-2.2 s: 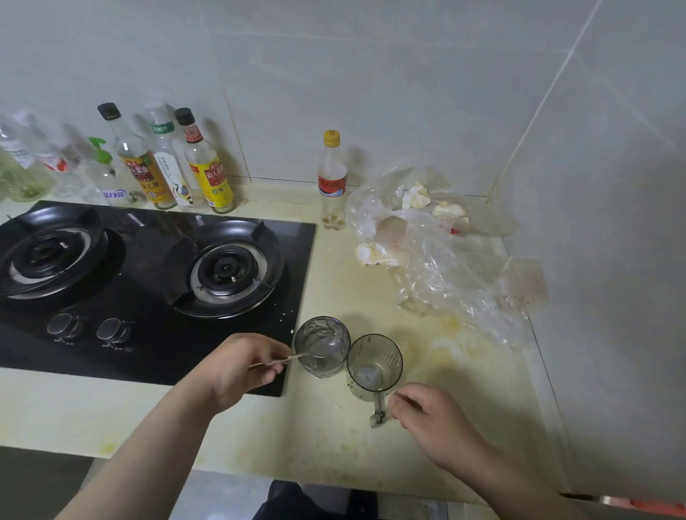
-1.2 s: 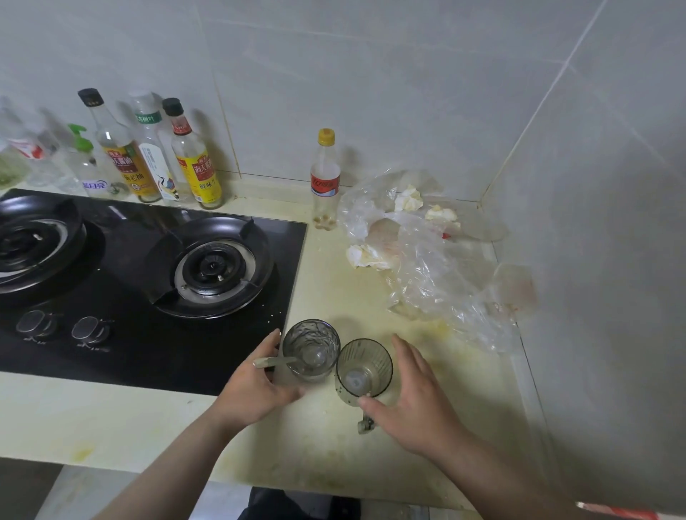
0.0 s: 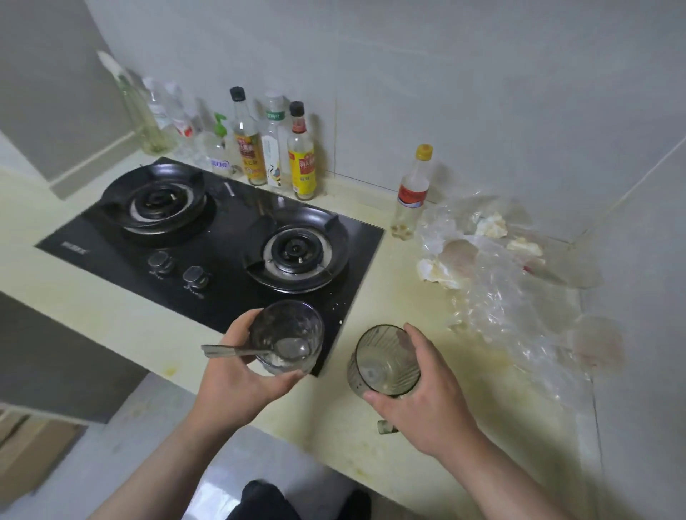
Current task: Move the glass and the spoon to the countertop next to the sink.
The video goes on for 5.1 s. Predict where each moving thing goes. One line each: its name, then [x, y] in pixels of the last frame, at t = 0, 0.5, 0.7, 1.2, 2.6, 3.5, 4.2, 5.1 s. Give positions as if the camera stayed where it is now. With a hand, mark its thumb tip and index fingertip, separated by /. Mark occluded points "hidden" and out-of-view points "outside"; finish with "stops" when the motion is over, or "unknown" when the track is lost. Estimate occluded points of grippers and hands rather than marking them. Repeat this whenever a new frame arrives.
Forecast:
textured gray glass: [286, 338] [0, 466] outside hidden outside outside outside outside
metal spoon: [255, 351] outside outside hidden hidden outside outside outside
ribbed glass mug with handle: [384, 363] [225, 396] [87, 476] outside outside outside outside outside
left hand: [309, 378]/[282, 315] [68, 501]/[7, 424] outside unknown
right hand: [361, 401]/[397, 322] [202, 451]/[232, 350] outside/[94, 422] outside outside outside outside outside

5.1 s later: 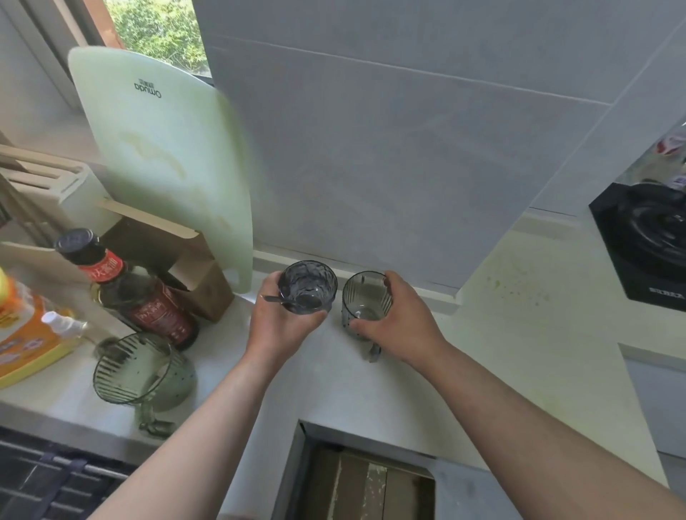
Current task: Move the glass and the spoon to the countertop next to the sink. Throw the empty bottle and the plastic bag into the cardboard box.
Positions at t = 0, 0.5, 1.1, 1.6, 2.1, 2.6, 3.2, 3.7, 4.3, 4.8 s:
left hand: [330, 313]/[301, 281] [333, 309]/[300, 274] [331, 406]/[305, 355] outside unknown
right hand: [352, 322]/[370, 289] [353, 315]/[371, 281] [456, 378]/[465, 335] outside unknown

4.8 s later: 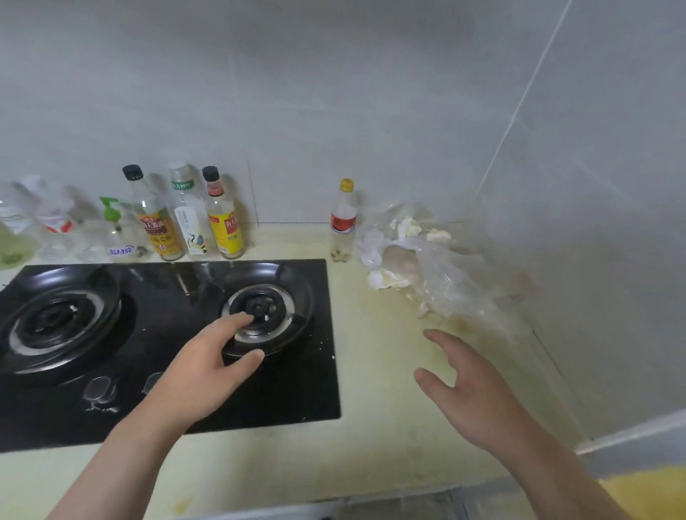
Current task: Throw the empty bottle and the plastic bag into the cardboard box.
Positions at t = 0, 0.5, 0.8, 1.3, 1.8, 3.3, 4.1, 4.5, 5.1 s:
empty plastic bottle with yellow cap: [343, 221] [343, 221] [343, 221] [343, 221] [343, 216] [324, 283] [245, 485] hidden hidden
clear plastic bag: [456, 287] [456, 287] [456, 287] [445, 284] [434, 303] [428, 300] [351, 368] outside hidden
left hand: [260, 350]/[254, 311] [315, 304]/[304, 275] [356, 277]/[345, 250] [363, 208]/[318, 189] [360, 212]/[333, 195] [343, 296]/[327, 257] [278, 471]/[235, 440] unknown
right hand: [417, 367]/[420, 325] [429, 314]/[430, 283] [444, 294]/[442, 266] [445, 277]/[444, 248] [440, 306]/[437, 271] [403, 269]/[407, 238] [347, 383]/[332, 350] outside unknown

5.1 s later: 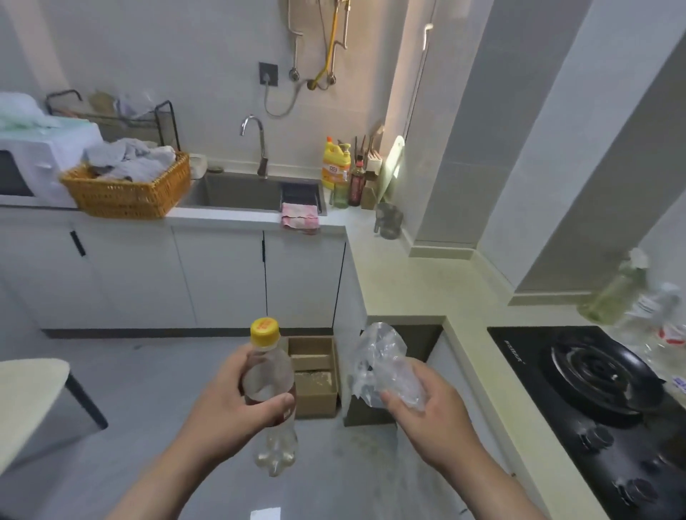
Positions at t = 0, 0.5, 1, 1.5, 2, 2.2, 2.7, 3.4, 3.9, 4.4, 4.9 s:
empty plastic bottle with yellow cap: [269, 392] [222, 336] [266, 265] [275, 274] [282, 329] [287, 352] [303, 372] stops
clear plastic bag: [393, 386] [315, 325] [323, 285] [308, 280] [307, 331] [310, 356] [316, 372] stops
left hand: [290, 402]/[278, 354] [238, 340]/[228, 308] [276, 262]/[267, 247] [281, 266]/[269, 260] [287, 319]/[282, 314] [292, 339]/[288, 338] [305, 359]/[301, 362] [304, 361]/[301, 360] [299, 341]/[299, 340] [278, 301]/[279, 299] [275, 246]/[279, 244]
right hand: [380, 393]/[382, 367] [303, 325]/[304, 309] [309, 266]/[312, 262] [298, 264]/[299, 263] [303, 318]/[304, 311] [306, 341]/[309, 336] [312, 358]/[311, 354] [310, 361]/[317, 353] [304, 351]/[313, 343] [301, 305]/[304, 301] [305, 245]/[310, 241]

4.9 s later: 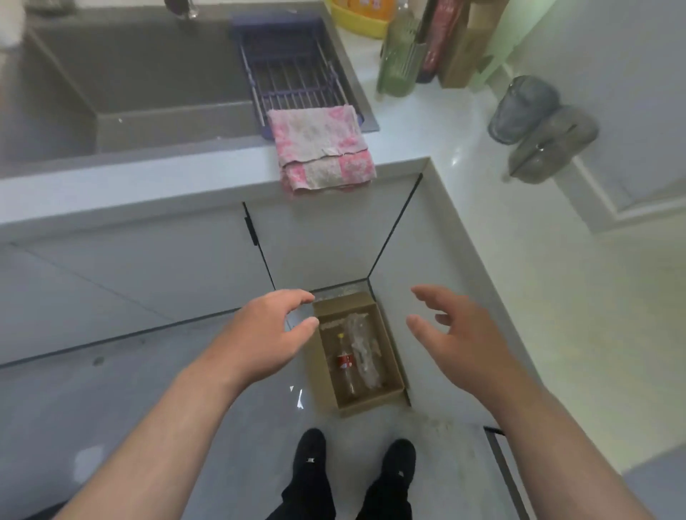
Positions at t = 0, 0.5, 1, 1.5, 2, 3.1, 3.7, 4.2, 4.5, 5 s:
left hand: [313, 314]/[315, 290] [667, 427]/[668, 335] unknown
right hand: [407, 316]/[408, 284] outside unknown

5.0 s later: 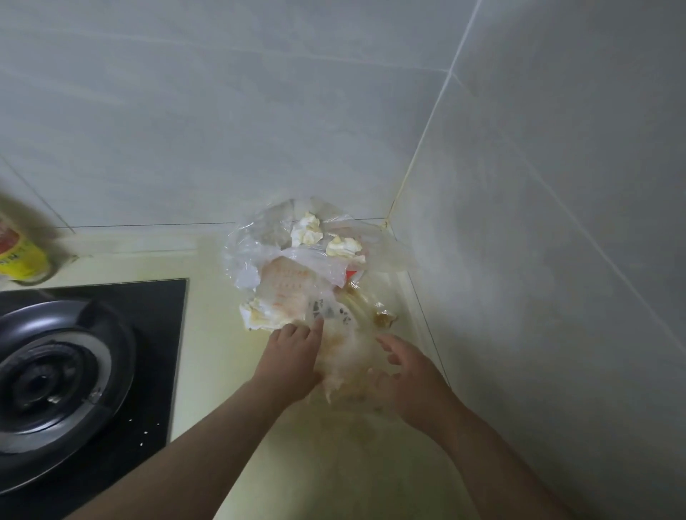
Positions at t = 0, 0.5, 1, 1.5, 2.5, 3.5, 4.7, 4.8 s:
plastic bag with orange print: [330, 335] [321, 323] [315, 315] [310, 314] [273, 347] outside hidden hidden
clear plastic bag with crumpled tissues: [302, 247] [302, 247] [285, 243] [265, 245] [294, 234] [143, 344] hidden hidden
left hand: [325, 371]/[319, 316] [312, 337]/[305, 322] [318, 341]/[311, 285] [307, 329]/[316, 306] [222, 356]/[252, 341] outside unknown
right hand: [368, 367]/[371, 330] [355, 306]/[353, 279] [316, 278]/[326, 220] [299, 261]/[283, 221] [350, 276]/[349, 267] [302, 465]/[279, 457] unknown

